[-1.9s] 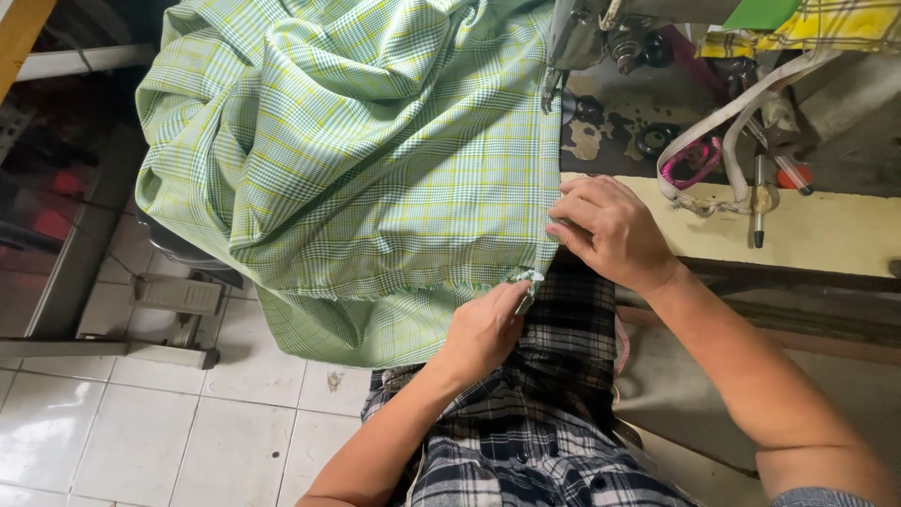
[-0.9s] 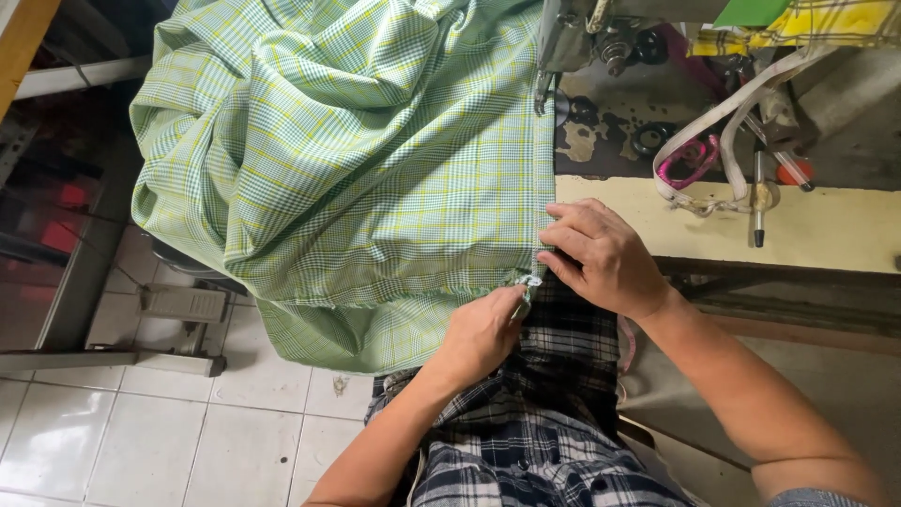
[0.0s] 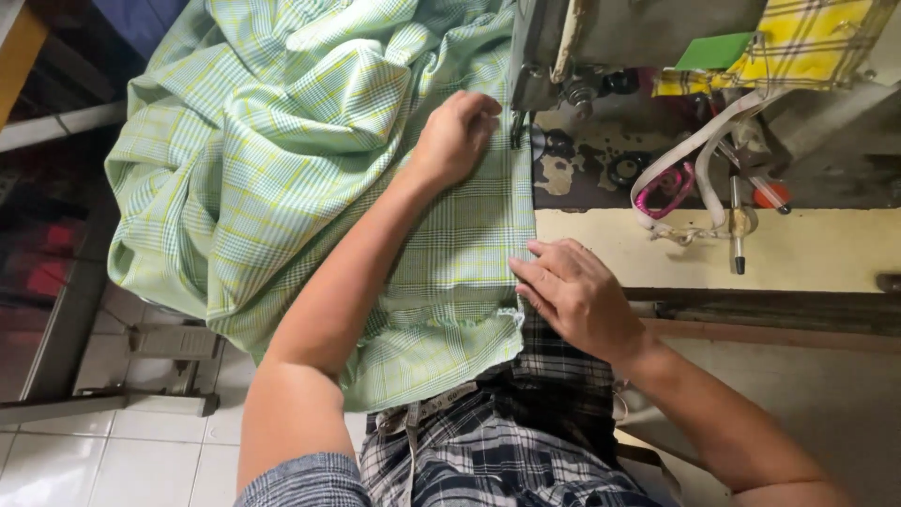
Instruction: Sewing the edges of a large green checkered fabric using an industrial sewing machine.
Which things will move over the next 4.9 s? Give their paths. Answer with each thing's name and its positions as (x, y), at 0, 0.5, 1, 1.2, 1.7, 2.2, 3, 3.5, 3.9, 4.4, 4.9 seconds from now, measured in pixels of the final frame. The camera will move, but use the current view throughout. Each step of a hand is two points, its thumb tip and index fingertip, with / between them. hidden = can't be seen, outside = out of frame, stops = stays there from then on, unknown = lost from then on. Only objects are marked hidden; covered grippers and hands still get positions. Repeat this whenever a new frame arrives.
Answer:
green checkered fabric: (324, 190) (324, 179) (319, 172) (319, 169) (319, 158) (317, 144) (311, 142) (314, 128) (316, 138) (327, 213) (330, 235)
left hand: (494, 119)/(495, 115) (522, 103)/(507, 84) (529, 89)/(521, 97) (519, 84)/(518, 99) (521, 66)/(514, 86) (521, 54)/(523, 55) (523, 38)/(519, 34) (518, 14)/(521, 6) (510, 27)/(522, 11) (423, 318)/(418, 302) (394, 380)/(393, 362)
right hand: (517, 284)/(513, 262) (521, 281)/(515, 252) (520, 275)/(512, 247) (523, 275)/(514, 246) (523, 261)/(514, 225) (521, 246)/(513, 205) (519, 231)/(508, 188) (521, 212)/(506, 166) (517, 201)/(504, 156) (511, 252)/(498, 240) (416, 386)/(409, 321)

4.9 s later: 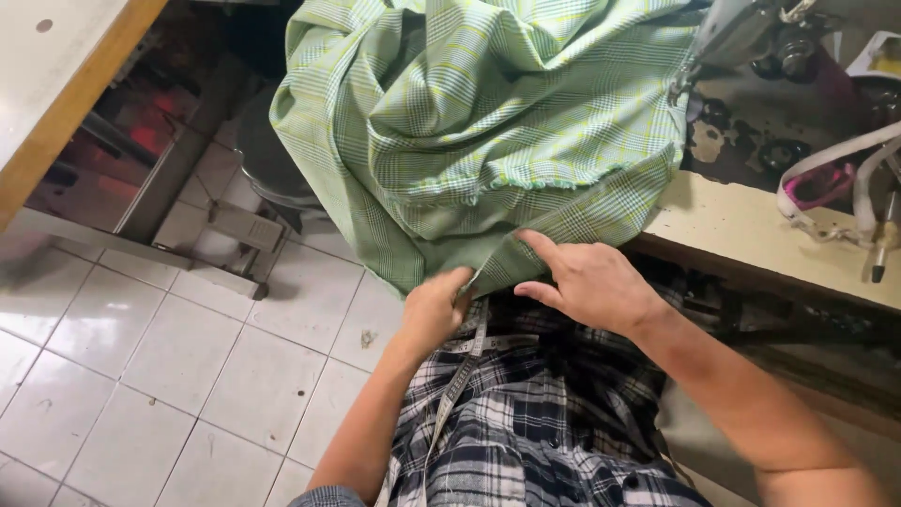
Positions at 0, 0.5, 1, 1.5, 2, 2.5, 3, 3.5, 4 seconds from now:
green checkered fabric: (472, 134) (472, 165) (481, 151) (476, 152) (476, 152) (491, 152) (480, 135) (468, 123) (474, 102)
left hand: (475, 293)/(478, 277) (527, 292)/(529, 265) (597, 214)/(593, 169) (608, 213)/(600, 161) (597, 155)/(577, 122) (546, 97)/(538, 51) (591, 152)/(622, 101) (604, 164)/(609, 137) (594, 164)/(599, 154)
right hand: (521, 288)/(524, 231) (609, 316)/(643, 328) (615, 326)/(644, 340) (604, 332)/(618, 325) (622, 332)/(635, 311) (634, 333)/(646, 307) (590, 334)/(592, 286) (578, 335)/(571, 297) (638, 266)/(632, 234)

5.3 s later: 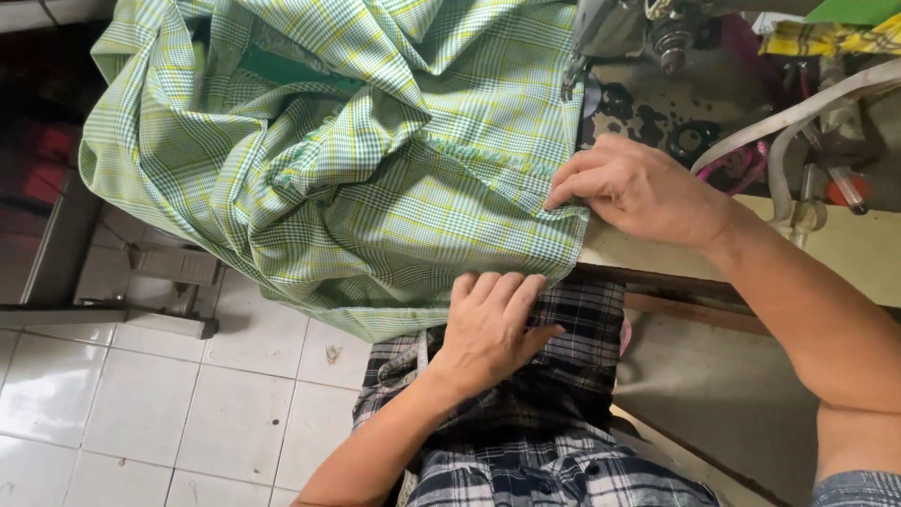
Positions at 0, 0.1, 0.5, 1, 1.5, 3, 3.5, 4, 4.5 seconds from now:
left hand: (551, 316)/(542, 277) (537, 308)/(533, 286) (517, 321)/(514, 318) (524, 216)/(535, 194) (527, 245)/(535, 233) (516, 321)/(514, 318) (514, 330)/(512, 324) (558, 237)/(578, 225) (534, 171)/(531, 182)
right hand: (584, 195)/(552, 207) (586, 198)/(556, 207) (576, 198)/(558, 207) (572, 200)/(554, 212) (555, 197)/(547, 197) (560, 231)/(547, 211) (568, 250)/(553, 220) (565, 261)/(558, 232) (566, 257)/(563, 230)

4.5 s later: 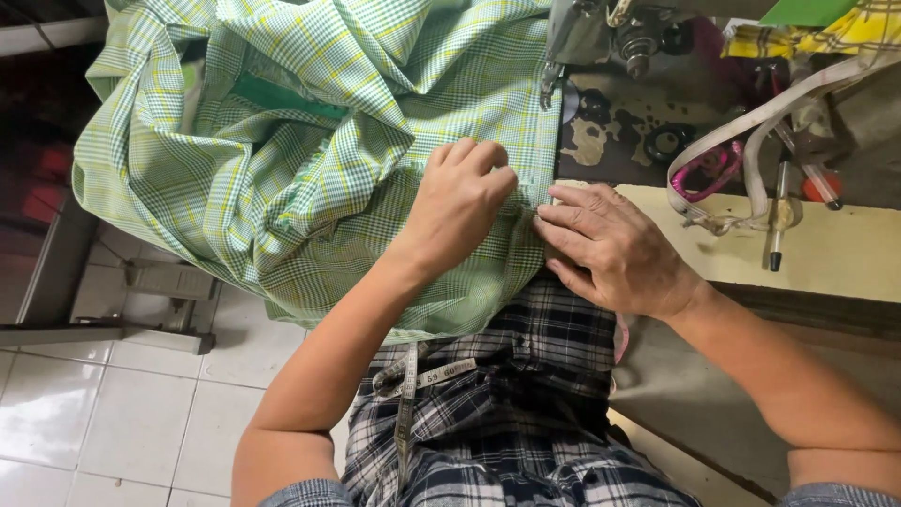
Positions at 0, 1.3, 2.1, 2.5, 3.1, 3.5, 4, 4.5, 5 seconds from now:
green checkered fabric: (324, 166) (305, 170) (297, 156) (304, 151) (315, 146) (312, 125) (306, 117) (307, 113) (314, 101)
left hand: (509, 176)/(507, 186) (509, 230)/(523, 211) (507, 243)/(523, 222) (521, 244)/(521, 237) (535, 228)/(536, 210) (522, 217)/(540, 183) (510, 186)/(534, 158) (509, 160)/(530, 137) (504, 140)/(528, 121)
right hand: (543, 259)/(539, 232) (544, 275)/(529, 226) (545, 186)/(530, 159) (548, 184)/(532, 154) (575, 75)/(577, 61) (578, 61)/(587, 45) (596, 100)/(599, 84) (606, 132)/(604, 117) (599, 75)/(594, 65)

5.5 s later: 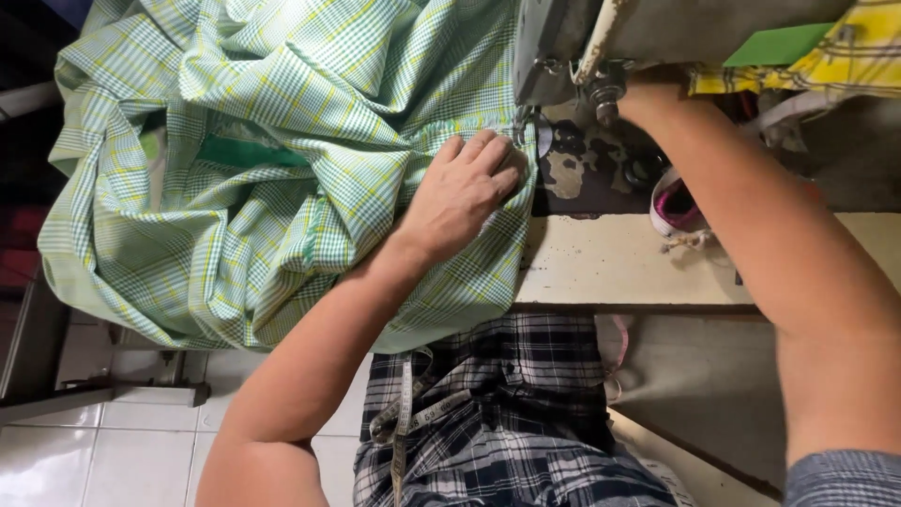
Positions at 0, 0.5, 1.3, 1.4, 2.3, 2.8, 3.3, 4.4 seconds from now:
green checkered fabric: (289, 172) (285, 210) (311, 250) (308, 252) (308, 235) (303, 224) (300, 219) (289, 208)
left hand: (500, 179)/(514, 166) (503, 316)/(465, 301) (529, 388)/(532, 380) (535, 389)/(551, 377) (381, 273)/(351, 256) (549, 356)/(533, 315) (495, 200)/(506, 191) (506, 152)/(525, 156)
right hand: (568, 123)/(558, 116) (549, 203)/(525, 179) (537, 214)/(520, 182) (532, 220)/(520, 184) (522, 266)/(512, 215) (534, 176)/(521, 166) (529, 187)/(538, 158) (539, 157)/(545, 156)

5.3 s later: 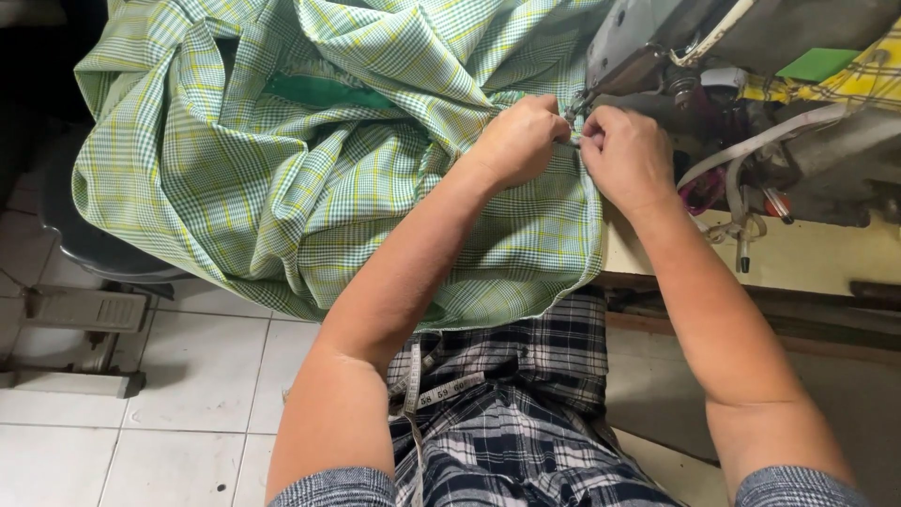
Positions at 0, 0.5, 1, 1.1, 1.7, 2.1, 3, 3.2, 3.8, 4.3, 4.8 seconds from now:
green checkered fabric: (338, 162) (339, 159) (339, 159) (340, 159) (366, 172) (376, 189) (379, 194) (377, 190) (391, 165) (384, 160) (381, 164)
left hand: (542, 133)/(564, 142) (555, 145)/(570, 144) (548, 134)/(546, 144) (549, 132)/(540, 140) (612, 318)/(597, 274) (577, 308)/(569, 279) (560, 320)/(571, 285) (541, 323)/(571, 275) (590, 310)/(588, 271) (592, 304)/(588, 261) (599, 288)/(593, 244)
right hand: (592, 139)/(591, 138) (597, 134)/(590, 135) (594, 149)/(581, 143) (591, 151)/(578, 144) (581, 154)/(578, 149) (579, 151)/(580, 151) (585, 169)/(579, 153) (587, 173)/(579, 153) (592, 178)/(576, 155) stops

